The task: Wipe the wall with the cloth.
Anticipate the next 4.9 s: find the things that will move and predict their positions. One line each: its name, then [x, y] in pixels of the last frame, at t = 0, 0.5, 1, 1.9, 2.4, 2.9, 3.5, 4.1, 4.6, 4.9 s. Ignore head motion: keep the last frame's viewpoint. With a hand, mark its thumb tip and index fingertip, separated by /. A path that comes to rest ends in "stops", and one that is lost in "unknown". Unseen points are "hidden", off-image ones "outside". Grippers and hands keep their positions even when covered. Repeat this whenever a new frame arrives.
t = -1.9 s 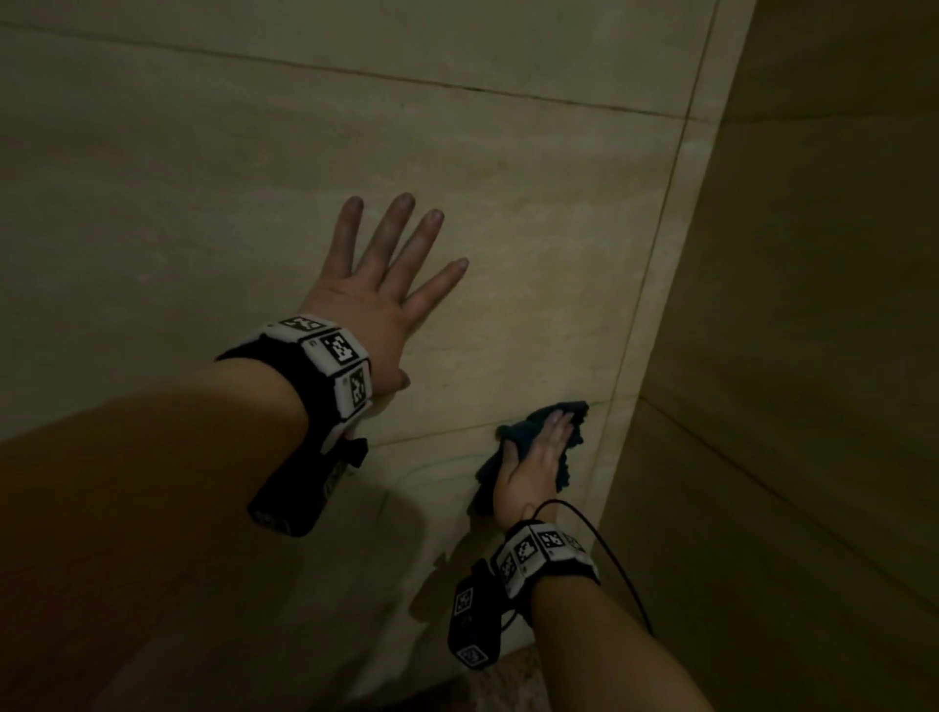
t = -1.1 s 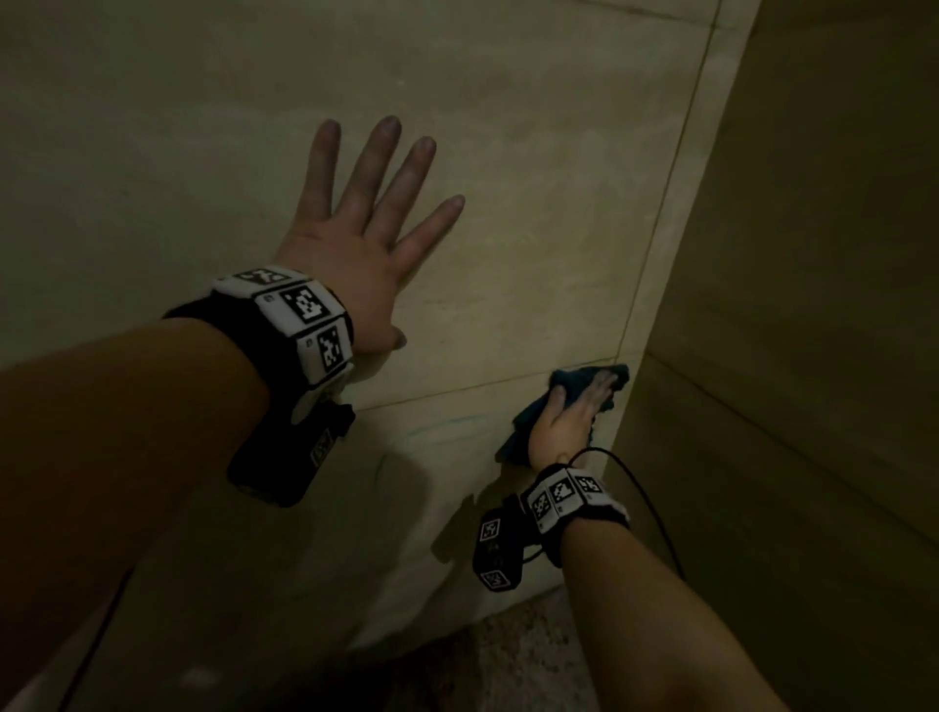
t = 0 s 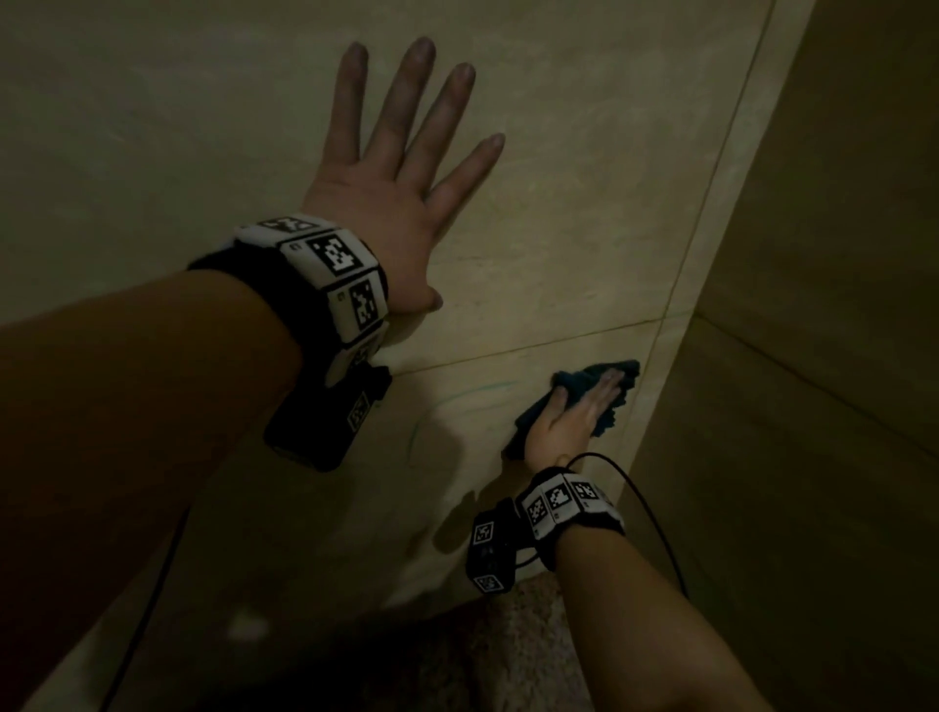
dark teal cloth: [572, 402] [538, 380] [542, 434] [511, 425] [465, 403] [486, 452] [425, 392] [426, 433] [469, 439] [466, 448]
left hand: [460, 301]/[498, 114] [460, 301]/[496, 118] [456, 301]/[497, 119] [304, 402]/[345, 333] [302, 410]/[331, 344] [305, 407]/[330, 343] [290, 435]/[324, 343] [274, 457]/[284, 338] [259, 482]/[295, 337] [277, 455]/[289, 340]
right hand: [562, 384]/[609, 373] [495, 373]/[549, 340] [522, 415]/[571, 405] [487, 403]/[539, 390] [421, 399]/[478, 363] [479, 425]/[527, 421] [372, 412]/[415, 356] [380, 419]/[431, 383] [437, 432]/[489, 405] [423, 447]/[472, 414]

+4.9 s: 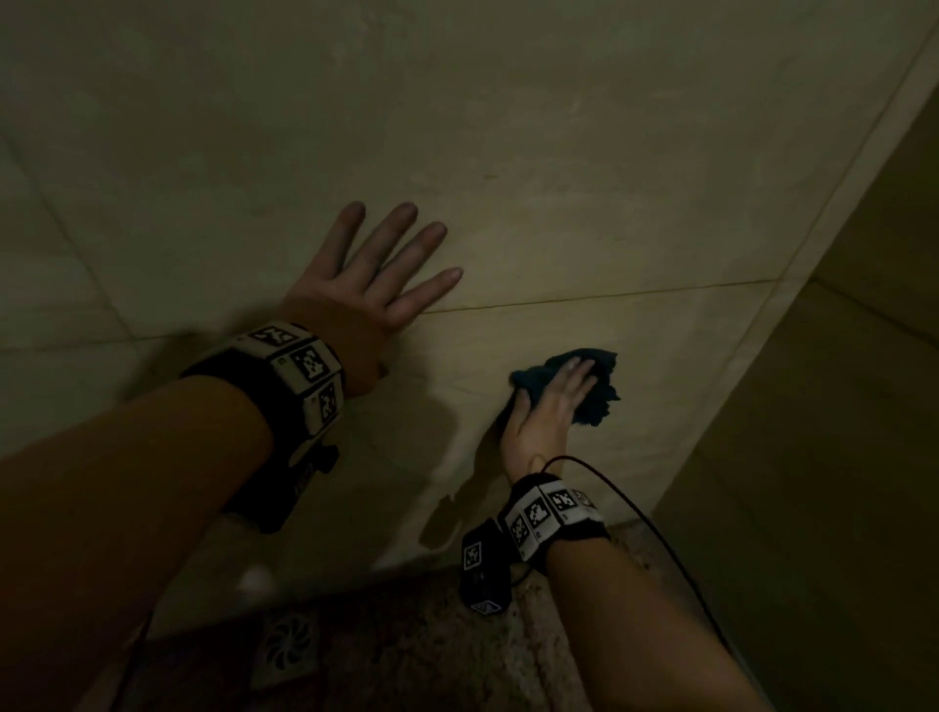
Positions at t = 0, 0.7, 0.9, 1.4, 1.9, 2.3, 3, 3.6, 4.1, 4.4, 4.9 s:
dark teal cloth: [565, 389] [484, 366] [465, 380] [420, 337] [389, 404] [370, 359] [373, 346] [421, 464] [383, 562] [358, 556] [363, 573]
left hand: [405, 370]/[446, 254] [289, 403]/[334, 255] [296, 396]/[323, 246] [239, 395]/[230, 226] [238, 400]/[223, 226] [243, 393]/[218, 223] [219, 409]/[242, 237] [340, 476]/[349, 452] [346, 528]/[351, 494] [286, 531]/[277, 534] [293, 546]/[302, 528]
right hand: [522, 385]/[574, 357] [480, 422]/[428, 356] [472, 416]/[410, 379] [419, 382]/[373, 340] [399, 435]/[324, 402] [376, 390]/[303, 367] [349, 397]/[307, 344] [414, 422]/[423, 385] [390, 473]/[379, 449] [419, 514]/[415, 490] [424, 507]/[418, 516]

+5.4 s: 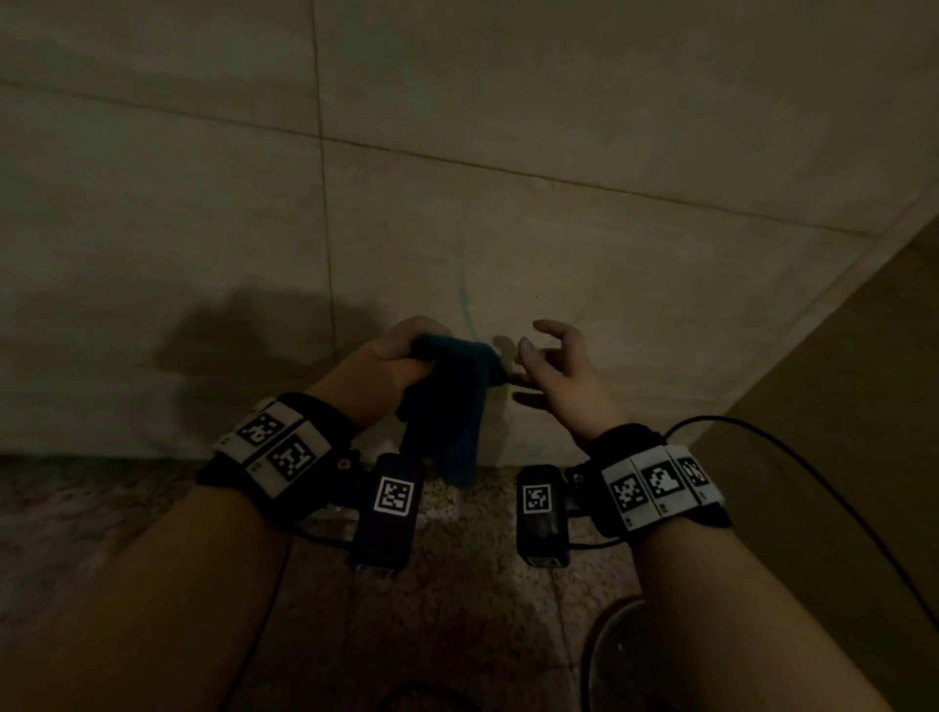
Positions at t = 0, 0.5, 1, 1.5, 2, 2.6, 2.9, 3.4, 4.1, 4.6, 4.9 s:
dark teal cloth: [450, 404] [446, 411] [459, 389] [450, 290] [437, 177] [425, 150] [420, 154] [373, 269] [371, 303] [424, 223] [419, 289]
left hand: [440, 360]/[450, 352] [433, 359]/[445, 356] [428, 352]/[440, 344] [398, 292]/[405, 268] [282, 188]/[280, 180] [310, 156]/[287, 44] [312, 152]/[287, 50] [318, 156]/[291, 56] [320, 157]/[293, 55] [341, 220]/[321, 143] [354, 235]/[332, 160]
right hand: [520, 342]/[521, 330] [499, 395]/[488, 384] [514, 341]/[526, 313] [475, 258]/[460, 255] [435, 192]/[445, 135] [413, 188]/[410, 114] [401, 208]/[396, 135] [379, 279]/[347, 253] [372, 307]/[348, 297] [434, 239]/[404, 204] [416, 304]/[391, 285]

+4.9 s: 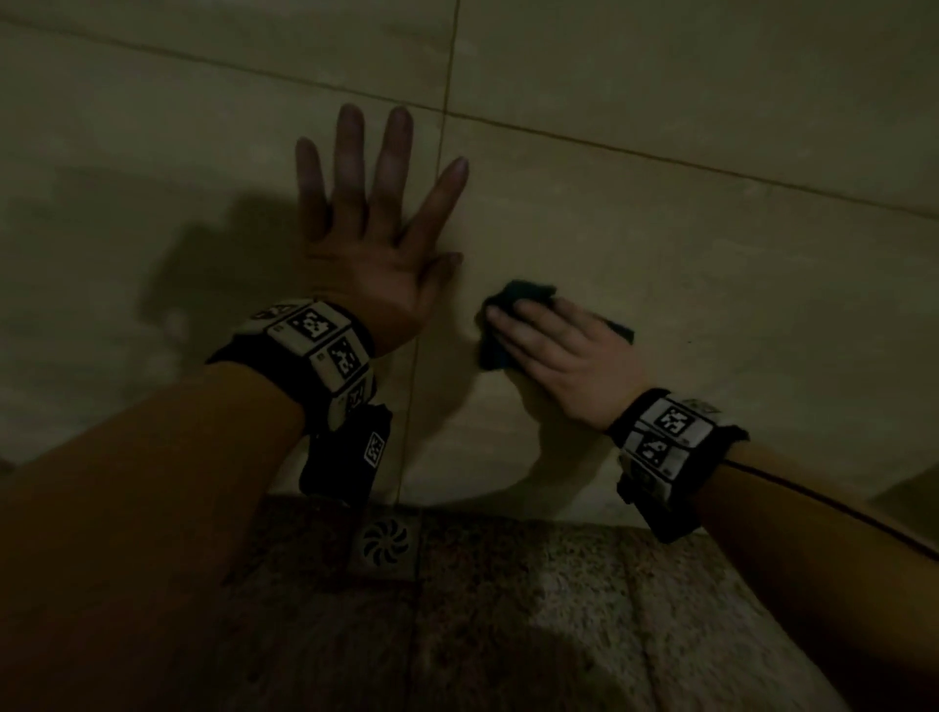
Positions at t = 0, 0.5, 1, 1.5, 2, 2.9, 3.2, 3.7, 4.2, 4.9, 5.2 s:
dark teal cloth: [536, 326] [588, 278] [575, 321] [617, 314] [641, 302] [680, 325] [673, 353] [677, 360] [644, 390] [719, 374] [762, 350]
left hand: [460, 251]/[445, 148] [472, 285]/[450, 148] [472, 285]/[450, 147] [474, 284]/[443, 154] [546, 247]/[556, 146] [583, 340]/[637, 265] [571, 369]/[645, 270] [571, 370]/[650, 272] [562, 370]/[647, 272] [580, 382]/[682, 301] [572, 382]/[689, 302]
right hand: [528, 345]/[498, 319] [595, 294]/[573, 255] [575, 345]/[549, 311] [626, 329]/[620, 288] [595, 318]/[614, 267] [651, 345]/[684, 296] [635, 369]/[683, 326] [641, 372]/[691, 331] [614, 405]/[661, 366] [675, 381]/[741, 344] [738, 350]/[799, 316]

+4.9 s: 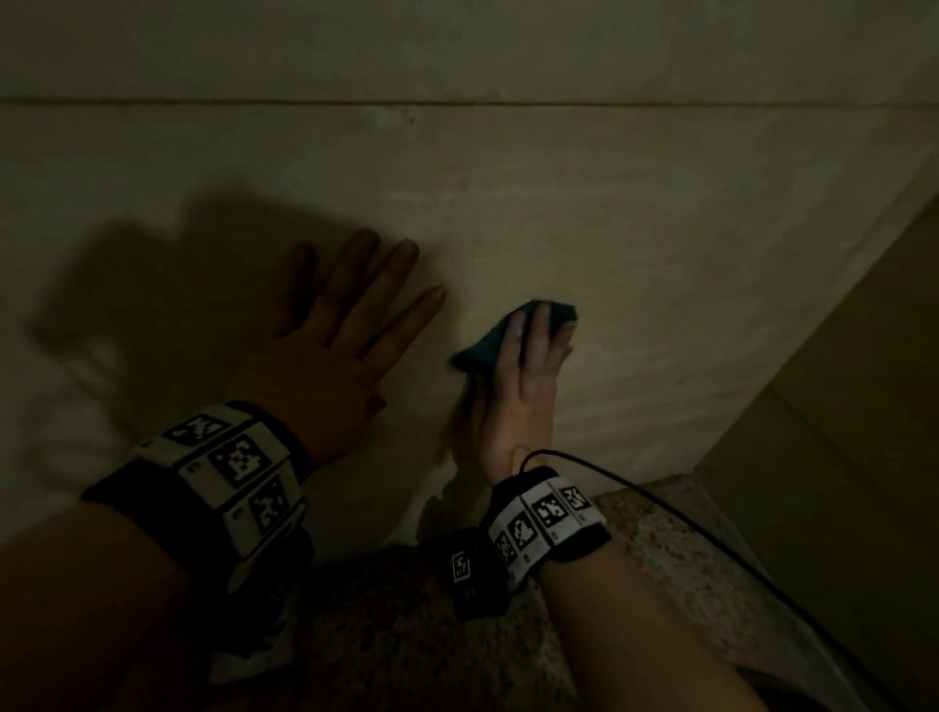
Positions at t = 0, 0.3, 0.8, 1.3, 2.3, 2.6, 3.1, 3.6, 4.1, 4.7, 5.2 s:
dark teal cloth: [514, 342] [542, 303] [519, 314] [343, 390] [461, 401] [519, 381] [523, 352] [568, 372] [680, 369] [678, 328] [741, 282]
left hand: [374, 393]/[424, 273] [368, 395]/[428, 273] [255, 399]/[289, 304] [147, 396]/[179, 318] [308, 381]/[354, 298] [416, 371]/[474, 300] [418, 372]/[461, 293] [502, 344]/[551, 276] [524, 364]/[611, 290] [556, 354]/[634, 264] [540, 297]/[619, 167]
right hand: [479, 361]/[516, 303] [520, 310]/[566, 255] [481, 328]/[534, 275] [298, 393]/[330, 345] [434, 406]/[464, 349] [488, 382]/[525, 324] [489, 375]/[507, 305] [544, 381]/[583, 322] [667, 355]/[724, 321] [631, 333]/[697, 276] [732, 268]/[806, 229]

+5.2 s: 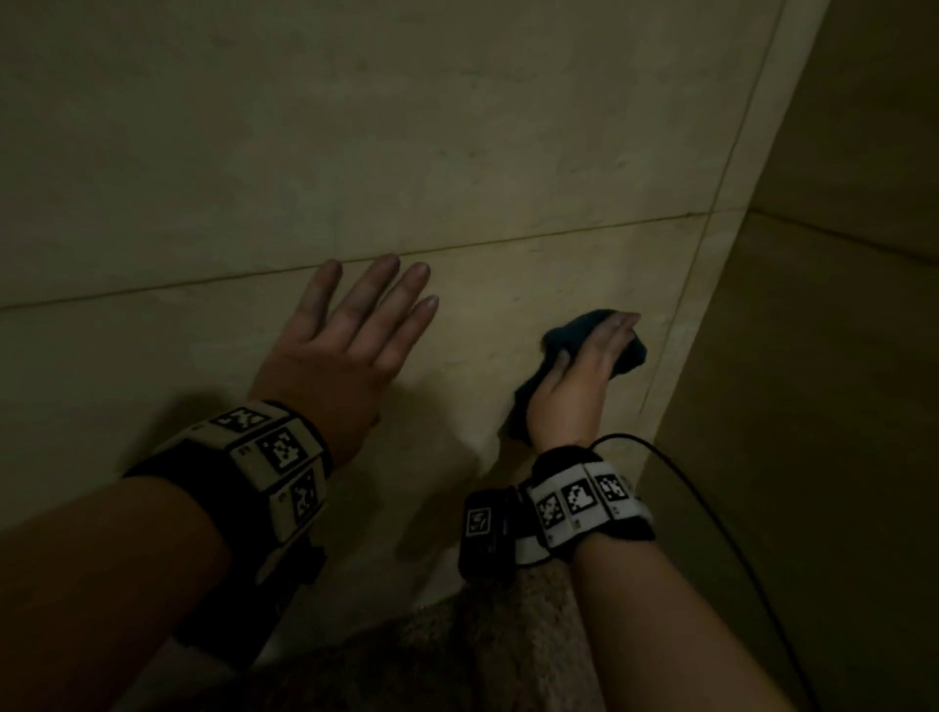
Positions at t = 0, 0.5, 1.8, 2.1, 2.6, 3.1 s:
dark teal cloth: [577, 361] [508, 322] [419, 246] [551, 236] [455, 234] [478, 261]
left hand: [379, 401]/[419, 291] [358, 429]/[412, 290] [248, 310]/[128, 47] [249, 323]/[187, 102] [238, 325]/[184, 120] [213, 342]/[197, 179]
right hand: [567, 350]/[619, 312] [476, 335]/[518, 262] [418, 296]/[369, 196] [554, 266]/[575, 157] [434, 279]/[412, 163] [487, 293]/[470, 188]

